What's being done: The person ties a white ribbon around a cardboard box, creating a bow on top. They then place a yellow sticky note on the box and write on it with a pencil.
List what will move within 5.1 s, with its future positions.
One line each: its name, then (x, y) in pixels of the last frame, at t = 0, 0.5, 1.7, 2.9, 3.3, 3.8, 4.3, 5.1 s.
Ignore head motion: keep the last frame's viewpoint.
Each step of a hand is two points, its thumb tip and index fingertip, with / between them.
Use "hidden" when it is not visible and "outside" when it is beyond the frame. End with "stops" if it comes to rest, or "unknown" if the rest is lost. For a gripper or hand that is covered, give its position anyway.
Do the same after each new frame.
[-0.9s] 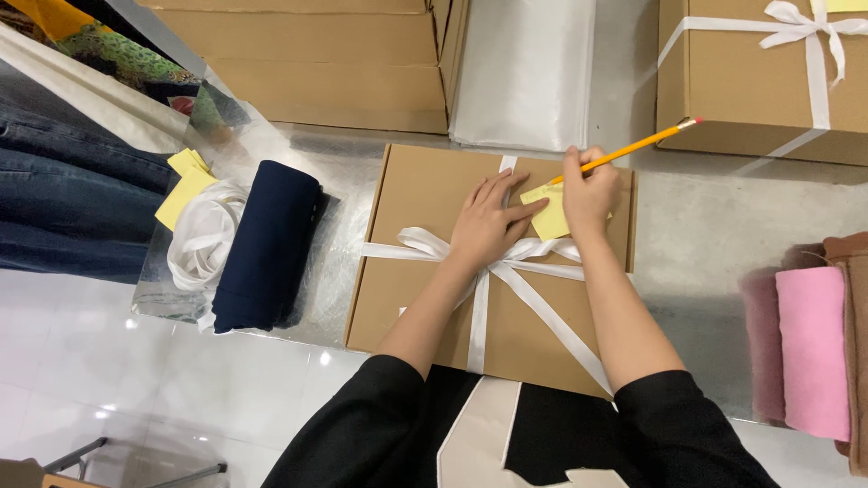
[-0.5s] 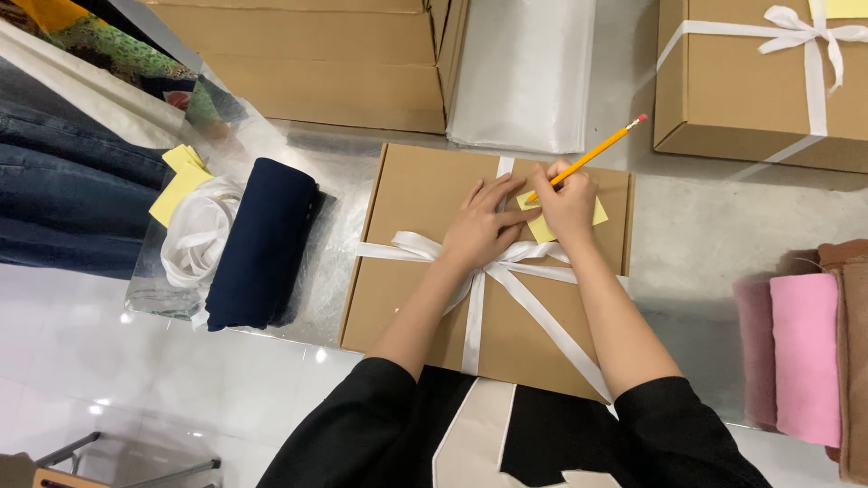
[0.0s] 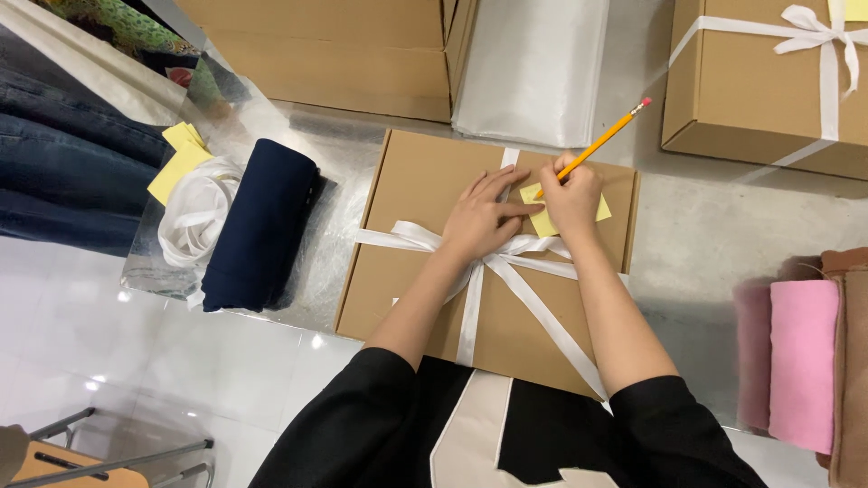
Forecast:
yellow pencil with pink eraser: (593, 148) (600, 143) (611, 149) (608, 194) (604, 195) (591, 205) (572, 200) (557, 175)
yellow sticky note: (564, 206) (564, 206) (564, 206) (564, 206) (561, 202) (548, 202) (536, 196) (546, 202)
left hand: (518, 220)/(539, 212) (517, 218)/(539, 209) (518, 218)/(539, 209) (519, 218)/(540, 209) (486, 179)/(494, 155) (494, 197)/(494, 169) (492, 206)/(505, 183) (500, 220)/(512, 184)
right hand: (549, 165)/(554, 181) (552, 159)/(557, 176) (561, 155)/(564, 176) (592, 162)/(596, 150) (586, 166)/(594, 166) (578, 173)/(583, 172) (563, 173)/(570, 173) (532, 168)/(565, 138)

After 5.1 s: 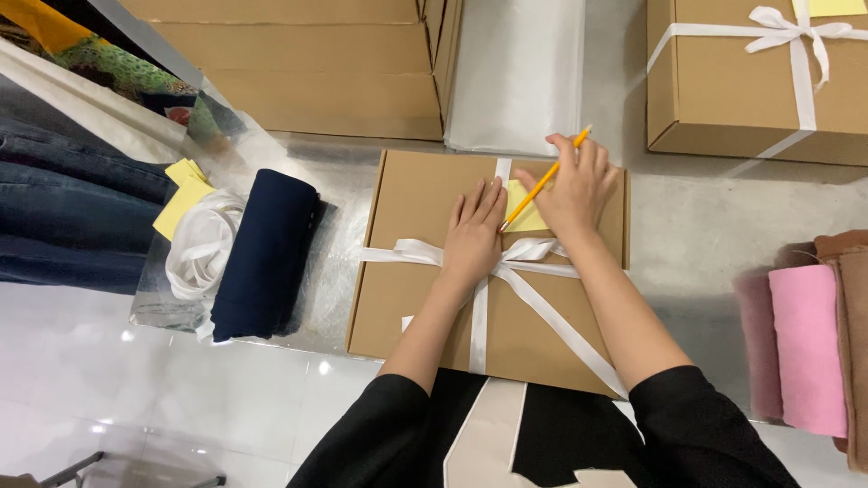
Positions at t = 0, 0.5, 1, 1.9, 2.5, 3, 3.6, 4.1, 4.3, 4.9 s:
yellow pencil with pink eraser: (545, 179) (566, 183) (573, 185) (577, 190) (566, 186) (458, 174) (322, 152) (286, 129) stops
left hand: (495, 227)/(504, 192) (489, 226)/(499, 189) (504, 221)/(499, 186) (529, 242)/(536, 213) (529, 243)/(534, 204) (470, 187)/(452, 161) (329, 142)/(331, 146) (297, 130)/(276, 128) (314, 130)/(294, 129) (356, 248)/(364, 239)
right hand: (521, 174)/(550, 144) (544, 167)/(568, 154) (559, 171)/(562, 159) (548, 194)/(562, 161) (561, 168)/(566, 158) (496, 171)/(486, 143) (409, 208)/(417, 153) (402, 196)/(397, 158) (402, 196)/(394, 164) (517, 195)/(513, 169)

